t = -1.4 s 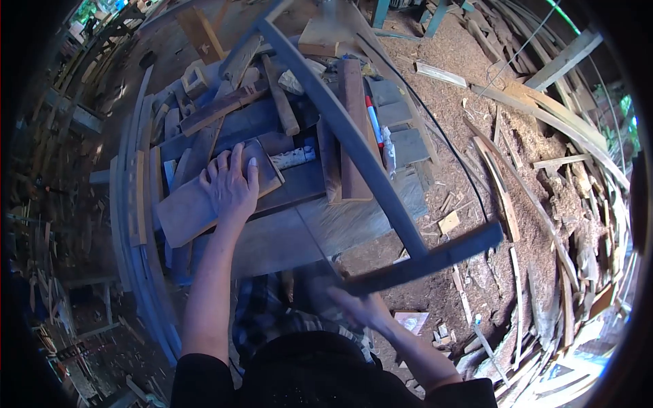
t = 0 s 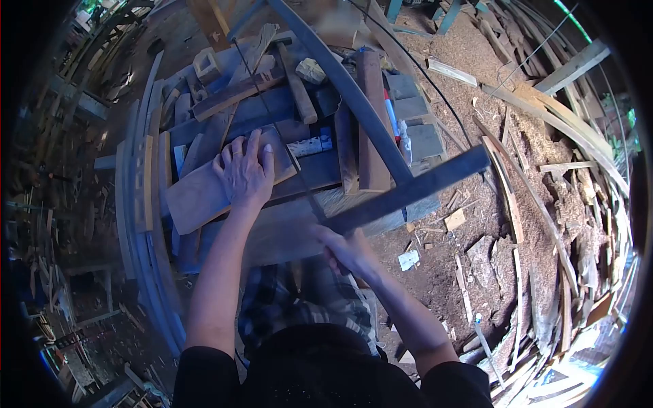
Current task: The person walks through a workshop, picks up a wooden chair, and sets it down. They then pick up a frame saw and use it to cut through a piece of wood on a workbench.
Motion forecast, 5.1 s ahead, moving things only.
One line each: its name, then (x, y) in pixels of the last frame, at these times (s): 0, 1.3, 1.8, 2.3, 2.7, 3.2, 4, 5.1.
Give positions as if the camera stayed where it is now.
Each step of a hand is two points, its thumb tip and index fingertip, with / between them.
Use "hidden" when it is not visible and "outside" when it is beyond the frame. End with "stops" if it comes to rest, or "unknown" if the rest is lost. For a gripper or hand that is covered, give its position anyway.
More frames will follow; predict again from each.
wooden frame saw: (355, 102) (371, 119) (376, 127) (374, 125) (358, 106) (359, 103) (364, 109) (360, 101)
right hand: (318, 232)/(325, 249) (332, 269)/(340, 287) (333, 276)/(341, 291) (334, 278)/(342, 290) (325, 252)/(333, 265) (320, 241)/(328, 259) (325, 252)/(332, 268) (321, 245)/(329, 262)

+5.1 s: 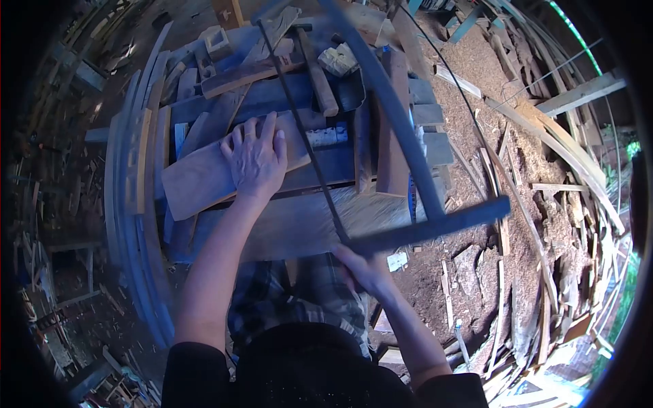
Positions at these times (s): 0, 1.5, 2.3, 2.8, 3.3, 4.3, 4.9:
wooden frame saw: (390, 102) (324, 124) (296, 130) (295, 138) (303, 139) (295, 144) (292, 131)
left hand: (277, 135)/(270, 115) (201, 160)/(198, 147) (210, 163)/(199, 149) (210, 162)/(201, 147) stops
right hand: (334, 246)/(339, 264) (285, 310)/(292, 317) (270, 303)/(277, 310) (269, 305)/(277, 314) (269, 301)/(278, 310) (265, 313)/(276, 316) (255, 286)/(265, 296)

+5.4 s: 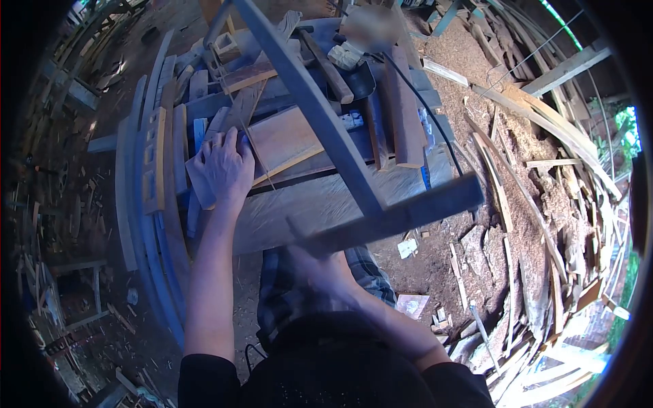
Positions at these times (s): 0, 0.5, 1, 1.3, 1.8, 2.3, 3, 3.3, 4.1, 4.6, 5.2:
wooden frame saw: (318, 110) (313, 97) (320, 100) (337, 109) (342, 115) (331, 105) (326, 127) (333, 131) (335, 120) (331, 111) (327, 106)
right hand: (296, 252)/(303, 261) (287, 239)/(293, 247) (286, 237)/(295, 250) (300, 266)/(310, 282) (300, 270)/(309, 275) (289, 246)/(298, 263) (291, 249)/(299, 255) (297, 259)/(305, 261) (289, 246)/(295, 256) (287, 235)/(296, 249) (291, 239)/(300, 250)

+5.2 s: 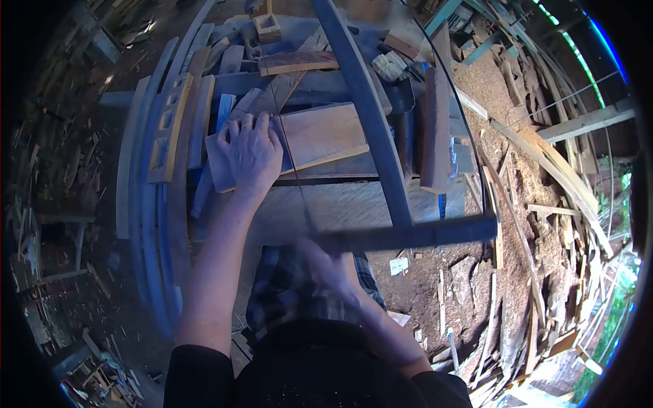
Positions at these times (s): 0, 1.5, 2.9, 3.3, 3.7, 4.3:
wooden frame saw: (371, 114) (358, 76) (364, 85) (374, 101) (377, 106) (373, 98)
right hand: (306, 242)/(312, 254) (306, 236)/(311, 251) (300, 234)/(308, 256) (307, 260)/(313, 276) (310, 265)/(317, 280) (306, 252)/(312, 273)

